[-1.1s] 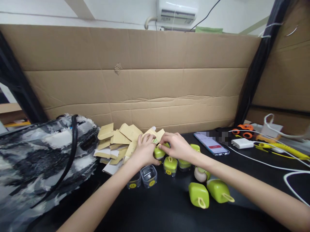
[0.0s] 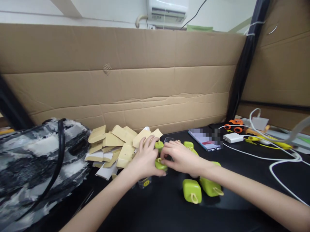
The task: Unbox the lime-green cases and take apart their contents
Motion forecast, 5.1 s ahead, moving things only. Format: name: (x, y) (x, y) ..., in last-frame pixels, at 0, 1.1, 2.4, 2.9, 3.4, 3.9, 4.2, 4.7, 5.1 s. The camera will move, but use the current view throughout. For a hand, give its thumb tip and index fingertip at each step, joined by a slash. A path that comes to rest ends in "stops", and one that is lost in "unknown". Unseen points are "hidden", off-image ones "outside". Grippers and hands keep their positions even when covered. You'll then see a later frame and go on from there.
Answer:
lime-green case shell: (159, 146) (162, 145) (167, 169) (169, 175) stops
lime-green case with white insert: (161, 164) (181, 172) (182, 170) stops
lime-green case with white insert: (177, 158) (177, 158) (177, 158) (177, 158) (172, 159) (173, 153) (180, 142) (184, 136) (204, 148)
clear cup with smiley sticker: (161, 171) (154, 169) stops
left hand: (164, 176)/(160, 154) (166, 146)/(165, 141) (167, 148)/(169, 139) (163, 160)/(163, 154) (173, 156)/(172, 147) (174, 158)/(172, 148) (175, 164)/(172, 152) (174, 164)/(168, 154) (166, 163)/(172, 157)
right hand: (162, 161)/(163, 161) (185, 161)/(183, 164) (170, 162)/(169, 165) (177, 148)/(174, 150) (174, 151)/(172, 155) (174, 145)/(171, 147) (181, 135)/(180, 136) (187, 130)/(184, 131) (196, 140)/(200, 141)

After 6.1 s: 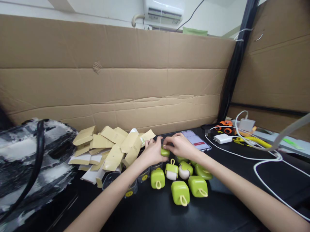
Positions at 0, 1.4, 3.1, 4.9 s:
lime-green case with white insert: (165, 152) (179, 153) hidden hidden
left hand: (168, 152)/(165, 143) (178, 156)/(177, 145) (168, 201)/(189, 189) (169, 209)/(166, 214)
right hand: (163, 146)/(164, 144) (177, 149)/(177, 147) (170, 151)/(167, 150) (155, 199)/(158, 194)

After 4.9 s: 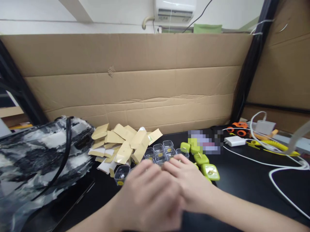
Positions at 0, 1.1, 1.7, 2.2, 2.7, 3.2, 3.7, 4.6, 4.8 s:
lime-green case shell: hidden (157, 201) (153, 208) (154, 206) (155, 204) (161, 170) (150, 183) (152, 186) (157, 195)
white cylindrical insert: hidden (155, 211) hidden hidden hidden (154, 181) hidden hidden (145, 178)
yellow loop strap: hidden hidden hidden hidden (164, 203) (161, 189) (159, 178) (159, 183) (164, 191)
left hand: (171, 198)/(168, 203) (157, 204)/(161, 195) (165, 199)/(158, 199) (158, 191)/(153, 206) (158, 198)/(156, 200) (153, 188)/(159, 175) (156, 179)/(156, 181) (158, 186)/(157, 185) (161, 197)/(160, 193)
right hand: (160, 191)/(163, 188) (162, 223)/(148, 200) (157, 213)/(150, 215) (158, 221)/(156, 220) (160, 221)/(159, 197) (163, 181)/(163, 160) (160, 195)/(154, 172) (162, 186)/(159, 181) (159, 209)/(148, 178)

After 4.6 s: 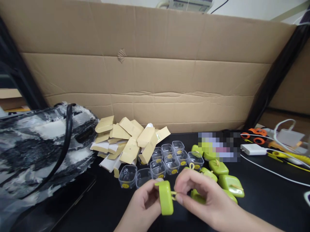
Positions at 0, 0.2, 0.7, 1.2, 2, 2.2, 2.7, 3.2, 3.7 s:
lime-green case shell: (166, 197) (172, 210) (188, 188) (177, 202) stops
lime-green case shell: (198, 198) (198, 198) (198, 198) (198, 198) (195, 203) (208, 216) (190, 199) (176, 204) (174, 225)
white cylindrical insert: hidden hidden hidden hidden (185, 196) (197, 207) (190, 189) (170, 210) outside
yellow loop strap: (174, 195) (181, 205) (142, 177) (145, 180) stops
left hand: (174, 199)/(170, 194) (176, 211)/(174, 205) (140, 171)/(143, 171) (174, 226)/(174, 208) (176, 205)/(177, 215) (183, 220)/(180, 214) (176, 212)/(180, 199) (174, 212)/(180, 188) outside/(186, 197)
right hand: (180, 200)/(177, 193) (175, 228)/(163, 188) (192, 200)/(185, 186) (198, 215)/(188, 194) (207, 193)/(198, 194) (202, 226)/(191, 204) (185, 216)/(177, 184) (174, 228)/(163, 196) outside/(157, 226)

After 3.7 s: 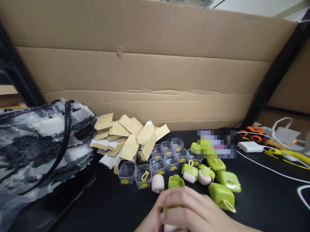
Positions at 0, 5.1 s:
left hand: (186, 228)/(185, 193) (173, 230)/(176, 219)
right hand: outside/(157, 220) (181, 223)/(164, 205)

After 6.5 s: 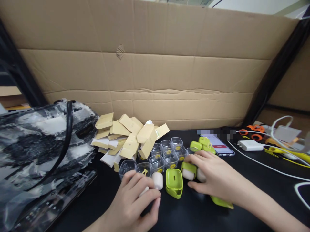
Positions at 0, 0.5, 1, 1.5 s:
lime-green case shell: (174, 180) (174, 180) (173, 180) (172, 171)
lime-green case with white insert: (188, 170) (189, 177) (189, 175) (195, 153)
left hand: (154, 195)/(159, 200) (156, 198)/(163, 200) (167, 216)/(186, 212) (180, 197)/(182, 190)
right hand: (194, 178)/(188, 164) (191, 165)/(187, 162) (191, 180)/(186, 169) (196, 160)/(195, 142)

